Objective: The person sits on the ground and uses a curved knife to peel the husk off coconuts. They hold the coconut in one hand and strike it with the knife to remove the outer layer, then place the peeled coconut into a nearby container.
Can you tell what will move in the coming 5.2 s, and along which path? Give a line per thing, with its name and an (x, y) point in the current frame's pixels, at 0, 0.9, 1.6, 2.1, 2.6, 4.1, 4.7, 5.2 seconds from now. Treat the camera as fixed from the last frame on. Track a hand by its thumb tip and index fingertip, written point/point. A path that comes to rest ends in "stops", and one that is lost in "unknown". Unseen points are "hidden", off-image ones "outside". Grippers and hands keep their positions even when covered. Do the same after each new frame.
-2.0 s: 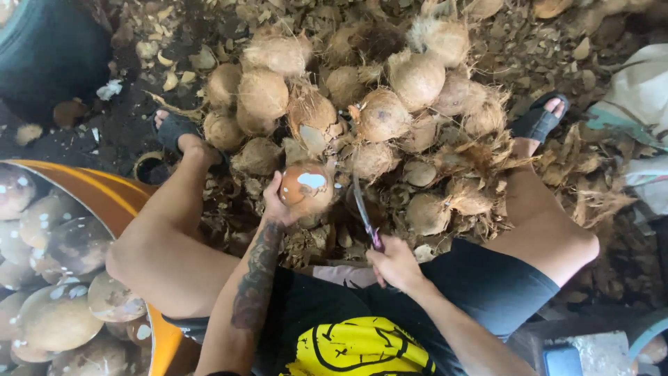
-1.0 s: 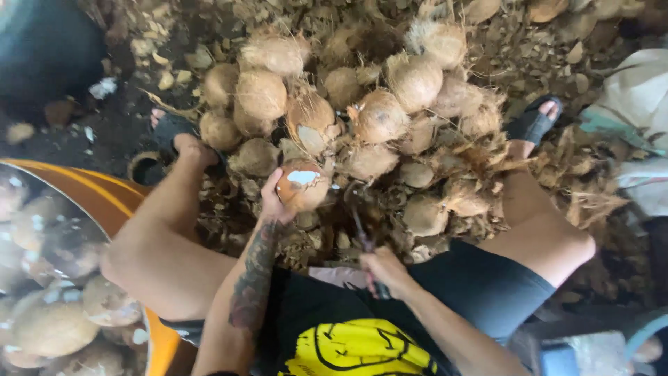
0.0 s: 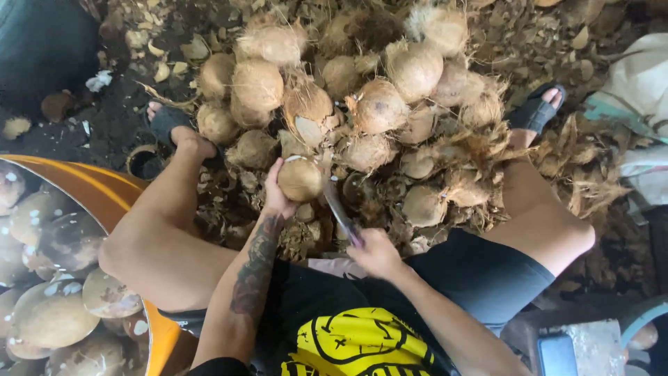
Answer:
partly peeled coconut: (300, 180) (300, 183) (299, 183) (303, 184) (302, 184) (307, 180) (302, 196) (310, 191)
curved knife: (338, 209) (408, 201) (336, 211) (341, 208) (354, 211) (355, 190) (331, 216) (436, 235)
left hand: (280, 159)/(300, 163) (286, 157)/(302, 161) (285, 161)/(301, 164) (286, 161)/(304, 165) (283, 162)/(303, 166) (289, 161)/(303, 163) (303, 170)/(308, 168) (299, 171)/(307, 176)
right hand: (354, 252)/(359, 255) (361, 245)/(364, 251) (354, 252)/(360, 255) (352, 244)/(357, 243) (354, 248)/(365, 256) (353, 241)/(358, 242) (365, 244)/(360, 237) (356, 250)/(360, 251)

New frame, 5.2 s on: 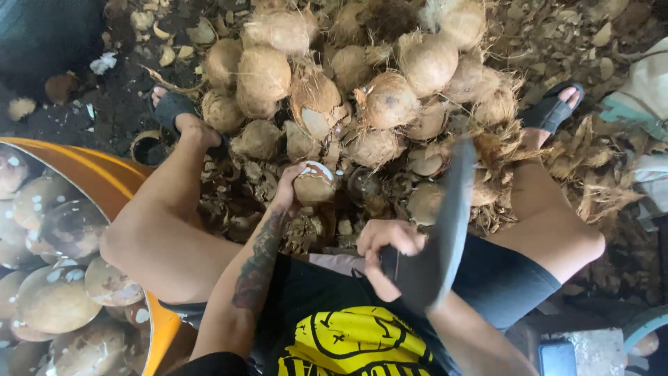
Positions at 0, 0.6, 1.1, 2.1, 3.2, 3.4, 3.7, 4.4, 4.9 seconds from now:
partly peeled coconut: (314, 183) (308, 177) (305, 172) (305, 173) (302, 169) (300, 171) (303, 170) (297, 164) (309, 170)
curved knife: (444, 235) (414, 255) (422, 241) (380, 197) (383, 242) (360, 216) (374, 206) (372, 197) (348, 209)
left hand: (303, 162)/(311, 168) (291, 157)/(300, 156) (289, 155)/(302, 155) (285, 153)/(300, 155) (285, 154)/(300, 153) (276, 154)/(294, 151) (285, 150)/(300, 152) (272, 151)/(300, 145) (285, 151)/(302, 148)
right hand: (360, 246)/(364, 248) (356, 242)/(360, 236) (357, 238)/(359, 239) (358, 231)/(358, 227) (349, 248)/(345, 246) (357, 235)/(360, 241) (357, 243)/(360, 241) (340, 265)/(350, 264) (354, 260)/(357, 261)

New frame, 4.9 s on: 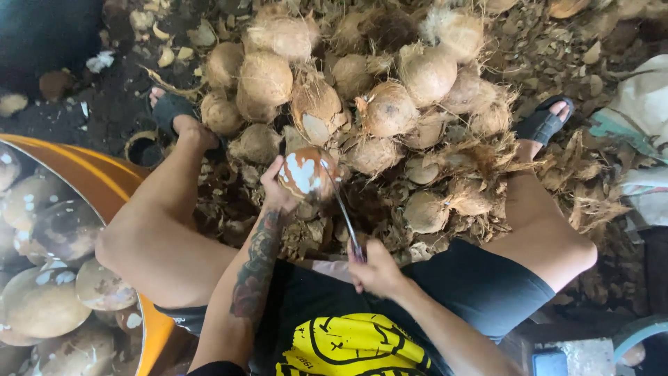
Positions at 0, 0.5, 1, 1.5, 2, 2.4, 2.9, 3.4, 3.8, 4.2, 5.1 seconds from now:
curved knife: (345, 214) (365, 199) (366, 203) (341, 208) (356, 204) (359, 206) (343, 201) (335, 200) (416, 238) (368, 202) (350, 214)
left hand: (284, 153)/(301, 151) (283, 151)/(305, 149) (281, 155)/(306, 152) (302, 162)/(308, 158) (295, 158)/(309, 159) (295, 156)/(300, 155) (287, 150)/(306, 156) (288, 153)/(306, 156) (293, 154)/(309, 163) (272, 149)/(295, 156) (282, 148)/(301, 155)
right hand: (350, 265)/(354, 266) (367, 244)/(371, 245) (367, 241)/(371, 241) (356, 247)/(358, 249) (360, 243)/(362, 243) (355, 237)/(355, 243) (357, 241)/(358, 229) (353, 242)/(355, 243) (351, 234)/(351, 235) (362, 236)/(364, 243) (352, 242)/(354, 246)

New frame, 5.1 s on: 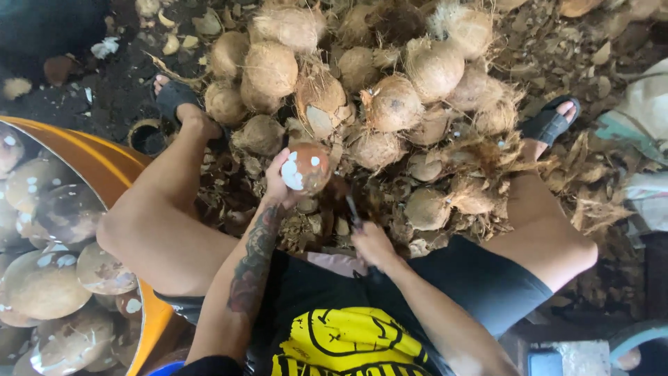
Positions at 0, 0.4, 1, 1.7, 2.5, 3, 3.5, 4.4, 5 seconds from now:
curved knife: (353, 211) (352, 200) (341, 201) (355, 203) (407, 222) (384, 198) (376, 211) (399, 183) (360, 196)
left hand: (286, 144)/(305, 151) (291, 148)/(305, 153) (282, 153)/(298, 153) (291, 147)/(309, 153) (293, 155)/(307, 157) (294, 147)/(307, 154) (300, 156)/(309, 155) (285, 149)/(309, 153) (282, 148)/(298, 151)
right hand: (354, 239)/(356, 243) (355, 241)/(355, 229) (348, 236)/(350, 242) (354, 242)/(358, 251) (366, 242)/(366, 244) (354, 231)/(355, 232) (357, 235)/(361, 240) (355, 250)/(363, 245) (352, 241)/(357, 246)

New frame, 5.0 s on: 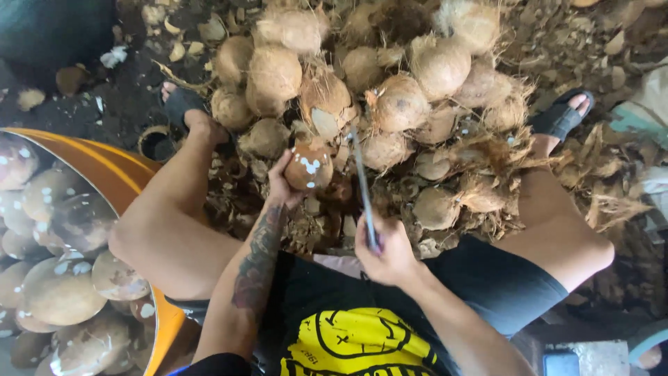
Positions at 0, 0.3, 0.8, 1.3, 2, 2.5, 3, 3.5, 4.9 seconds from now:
partly peeled coconut: (309, 167) (313, 174) (317, 179) (311, 166) (308, 166) (311, 172) (303, 169) (312, 171) (308, 176)
curved knife: (365, 196) (350, 208) (355, 202) (383, 175) (397, 185) (379, 194) (361, 189) (350, 201) (390, 220)
left hand: (287, 150)/(302, 152) (292, 154)/(309, 151) (303, 155)/(315, 161) (282, 150)/(305, 152) (289, 147)/(306, 149) (288, 153)/(308, 154) (274, 151)/(303, 148) (293, 157)/(306, 154) (294, 154)/(305, 161)
right hand: (359, 242)/(364, 247) (351, 233)/(354, 245) (364, 237)/(365, 235) (349, 240)/(358, 234) (365, 233)/(364, 240) (362, 238)/(364, 240) (362, 244)/(365, 252) (356, 254)/(362, 261) (363, 245)/(365, 246)

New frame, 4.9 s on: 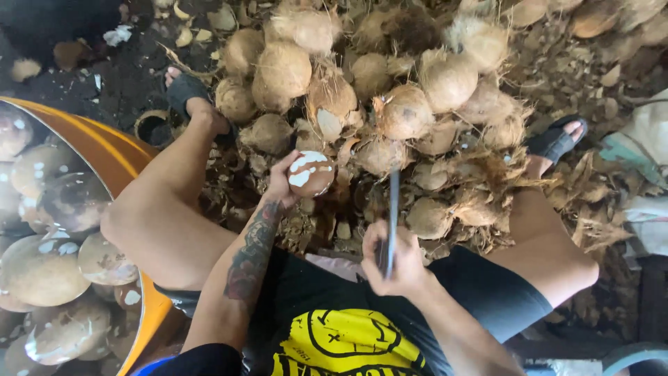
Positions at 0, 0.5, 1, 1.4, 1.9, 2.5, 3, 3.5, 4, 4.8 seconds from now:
curved knife: (391, 225) (345, 224) (396, 216) (391, 216) (362, 218) (358, 204) (355, 188) (354, 191) (344, 201) (337, 200)
left hand: (298, 150)/(308, 158) (314, 147)/(321, 159) (310, 155)/(322, 164) (302, 152)/(313, 158) (301, 146)/(316, 155) (290, 141)/(321, 146) (300, 153)/(320, 157) (303, 146)/(315, 157) (309, 150)/(324, 159) (311, 148)/(320, 160)
right hand: (362, 248)/(365, 249) (357, 254)/(356, 243) (373, 242)/(374, 242) (380, 243)/(380, 247) (358, 249)/(359, 258) (353, 235)/(355, 233) (368, 224)/(366, 215) (360, 221)/(363, 230) (356, 227)/(357, 223) (353, 224)/(355, 223)

